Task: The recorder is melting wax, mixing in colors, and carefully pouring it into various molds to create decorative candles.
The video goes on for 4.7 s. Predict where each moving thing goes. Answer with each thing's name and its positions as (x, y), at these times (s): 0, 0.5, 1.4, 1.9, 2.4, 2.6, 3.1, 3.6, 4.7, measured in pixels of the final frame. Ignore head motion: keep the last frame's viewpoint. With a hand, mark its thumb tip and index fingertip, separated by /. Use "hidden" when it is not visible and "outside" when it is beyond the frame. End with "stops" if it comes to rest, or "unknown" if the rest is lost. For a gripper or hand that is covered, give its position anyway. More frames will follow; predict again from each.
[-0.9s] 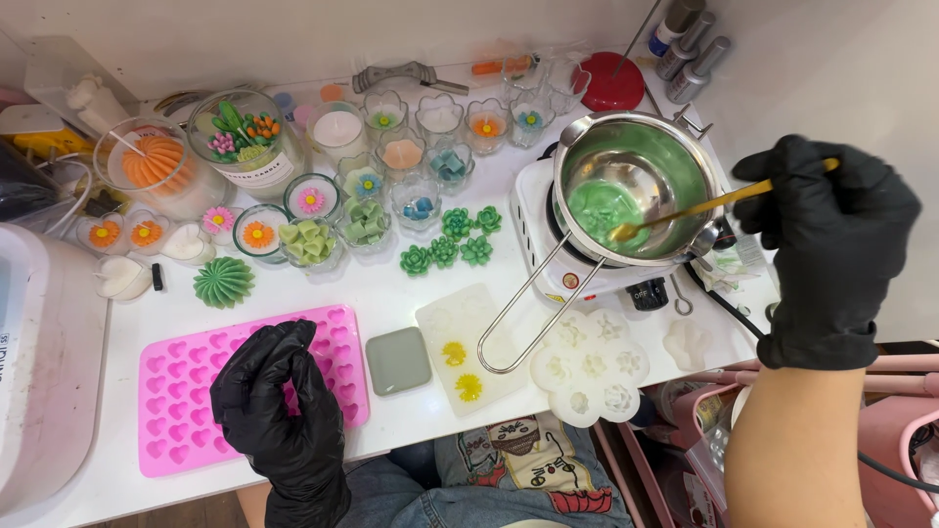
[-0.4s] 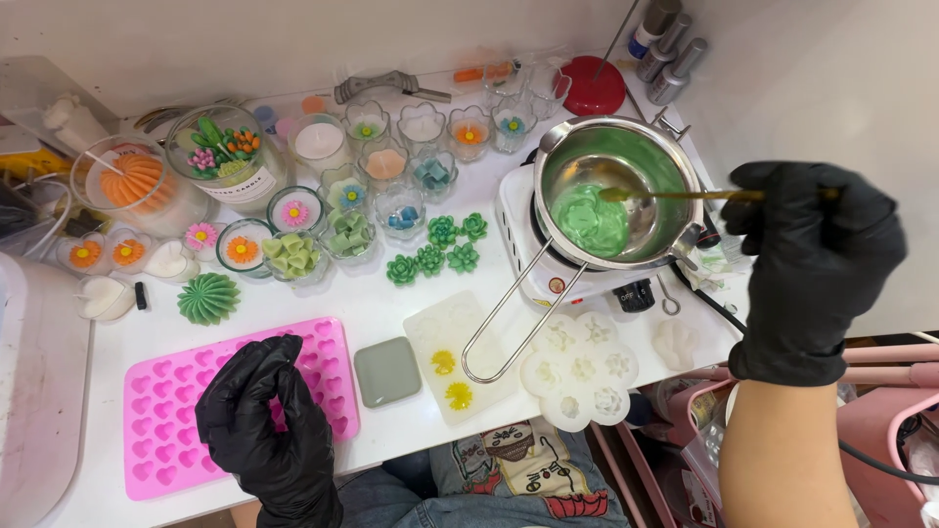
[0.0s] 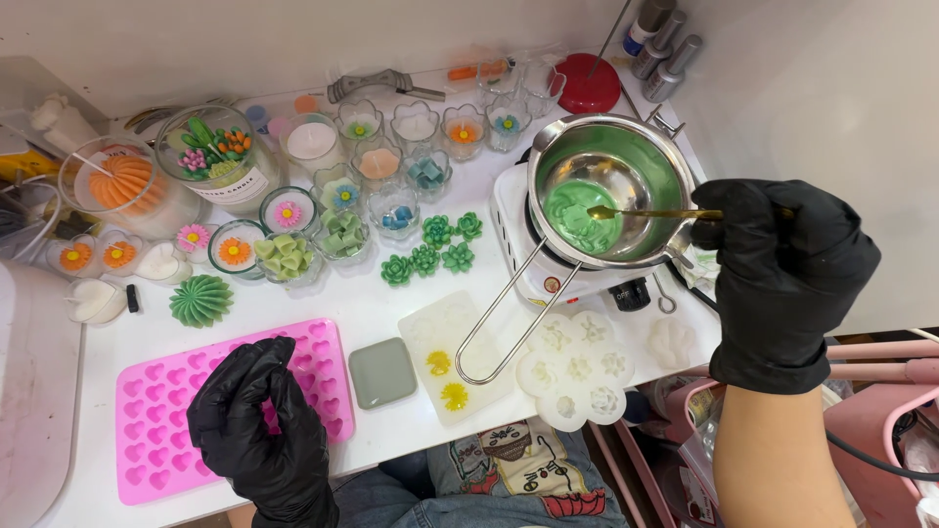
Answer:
long gold stirring spoon: (687, 214) (625, 176) (611, 180) (622, 192) (617, 173) (616, 175) (616, 185) (618, 184) (631, 184)
right hand: (743, 188)/(738, 193) (653, 112)/(656, 126) (629, 121)/(637, 142) (636, 140)/(635, 144) (631, 134)/(629, 131) (633, 140)/(628, 130) (626, 145)/(625, 155) (633, 141)/(628, 157) (648, 143)/(641, 153)

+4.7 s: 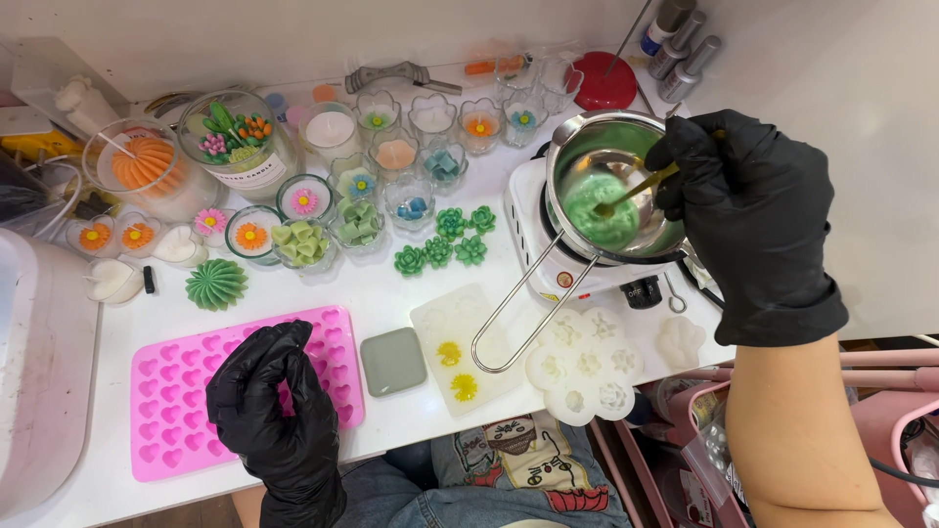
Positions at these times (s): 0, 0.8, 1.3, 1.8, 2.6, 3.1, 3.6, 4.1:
long gold stirring spoon: (656, 176) (665, 175) (692, 173) (697, 193) (709, 194) (675, 202) (742, 193) (764, 234)
steel melting pot with wire handle: (621, 189) (621, 189) (621, 189) (621, 189) (621, 189) (621, 189) (630, 199) (655, 212)
left hand: (295, 355)/(289, 341) (294, 352)/(289, 338) (294, 353)/(288, 341) (295, 352)/(290, 344) (288, 355)/(288, 347) (285, 363)/(288, 348) (575, 333)/(534, 271) (576, 354)/(565, 284)
right hand: (676, 134)/(667, 145) (689, 136)/(686, 136) (728, 147)/(722, 150) (752, 160)/(731, 167) (775, 154)/(744, 168) (744, 171)/(718, 178) (831, 195)/(790, 197) (845, 217)/(810, 223)

